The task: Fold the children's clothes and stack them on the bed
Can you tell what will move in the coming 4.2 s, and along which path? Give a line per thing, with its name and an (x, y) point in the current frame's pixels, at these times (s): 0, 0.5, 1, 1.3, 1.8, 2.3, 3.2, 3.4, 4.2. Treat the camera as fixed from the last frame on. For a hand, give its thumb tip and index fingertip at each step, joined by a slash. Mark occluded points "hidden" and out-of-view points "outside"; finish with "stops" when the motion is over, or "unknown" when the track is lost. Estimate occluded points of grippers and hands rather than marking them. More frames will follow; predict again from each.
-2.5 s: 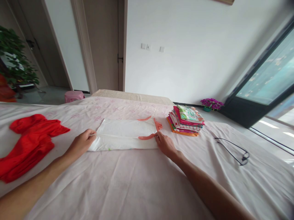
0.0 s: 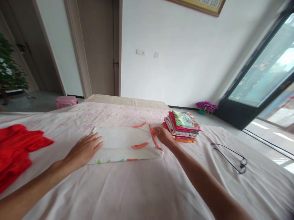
left hand: (101, 144)/(102, 138) (123, 148)/(123, 139) (122, 148)/(123, 139) (118, 145)/(120, 138) (97, 131)/(98, 125) unknown
right hand: (155, 131)/(154, 132) (148, 123)/(148, 123) (144, 129)/(143, 130) (145, 126)/(145, 127) (145, 129)/(143, 128) (149, 135)/(145, 136) (153, 139)/(149, 142) (153, 140)/(149, 142) (136, 146)/(140, 136)

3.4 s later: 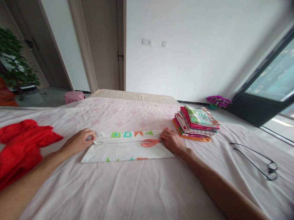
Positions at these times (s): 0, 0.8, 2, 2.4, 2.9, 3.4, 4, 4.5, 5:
left hand: (91, 141)/(93, 141) (124, 142)/(122, 132) (95, 143)/(97, 135) (90, 142)/(94, 135) (95, 145)/(94, 144) (109, 144)/(111, 142) (106, 146)/(109, 147) (118, 153)/(123, 142) (102, 142)/(102, 141)
right hand: (164, 138)/(160, 141) (146, 145)/(149, 134) (156, 142)/(160, 133) (156, 142)/(160, 133) (157, 143)/(158, 134) (151, 143)/(149, 142) (141, 141)/(141, 143) (147, 141)/(147, 133) (155, 144)/(156, 133)

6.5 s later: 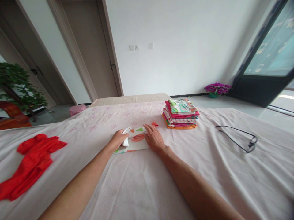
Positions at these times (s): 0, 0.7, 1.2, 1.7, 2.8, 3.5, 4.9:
white printed child's top with orange trim: (135, 140) (138, 141) hidden hidden (121, 142) (121, 142) (124, 144)
left hand: (132, 134)/(130, 135) (138, 143)/(137, 134) unknown
right hand: (145, 134)/(143, 126) (142, 135)/(141, 129) (160, 125)/(159, 122) (161, 127)/(158, 123) (127, 129)/(114, 135) (122, 139)/(118, 137) (123, 143)/(124, 132)

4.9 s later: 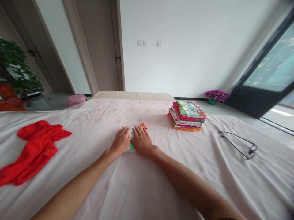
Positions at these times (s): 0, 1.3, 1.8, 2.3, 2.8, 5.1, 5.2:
white printed child's top with orange trim: (131, 139) (131, 138) (131, 139) (132, 139) (134, 139) hidden (144, 133)
left hand: (129, 134)/(131, 128) (123, 150)/(125, 151) (122, 150)/(123, 153) (122, 152)/(126, 151) (132, 138)/(132, 131) (125, 146)/(129, 145) (125, 146)/(129, 144)
right hand: (132, 139)/(132, 128) (140, 144)/(140, 146) (143, 147)/(141, 146) (148, 149)/(144, 149) (137, 139)/(136, 129) unknown

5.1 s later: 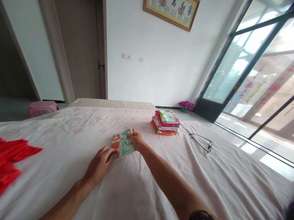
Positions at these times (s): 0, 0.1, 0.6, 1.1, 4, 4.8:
white printed child's top with orange trim: hidden (132, 140) (167, 108) hidden (169, 116) (169, 116)
red child's garment: hidden hidden hidden hidden (48, 149) (115, 161)
left hand: (113, 155)/(118, 153) (113, 155)/(117, 152) (112, 156)/(117, 155) (112, 159)/(115, 156) (84, 138)/(86, 128) (95, 155)/(96, 152)

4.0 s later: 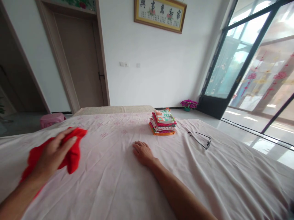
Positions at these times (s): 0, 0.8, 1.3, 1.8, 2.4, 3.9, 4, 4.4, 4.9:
red child's garment: (53, 153) (113, 163) (112, 156) (112, 166) (110, 166) (115, 149) (117, 154) (124, 156) (114, 151)
left hand: (81, 140)/(83, 132) (95, 157)/(95, 155) (84, 156)/(85, 152) (94, 155)/(94, 150) (87, 152)/(86, 149) (72, 143)/(74, 144) unknown
right hand: (135, 150)/(132, 146) (137, 152)/(136, 152) (141, 141)/(140, 144) (135, 154)/(131, 153) (129, 156)/(128, 154) (151, 134)/(151, 135) (150, 134)/(150, 135) (139, 136)/(140, 129) (144, 138)/(144, 131)

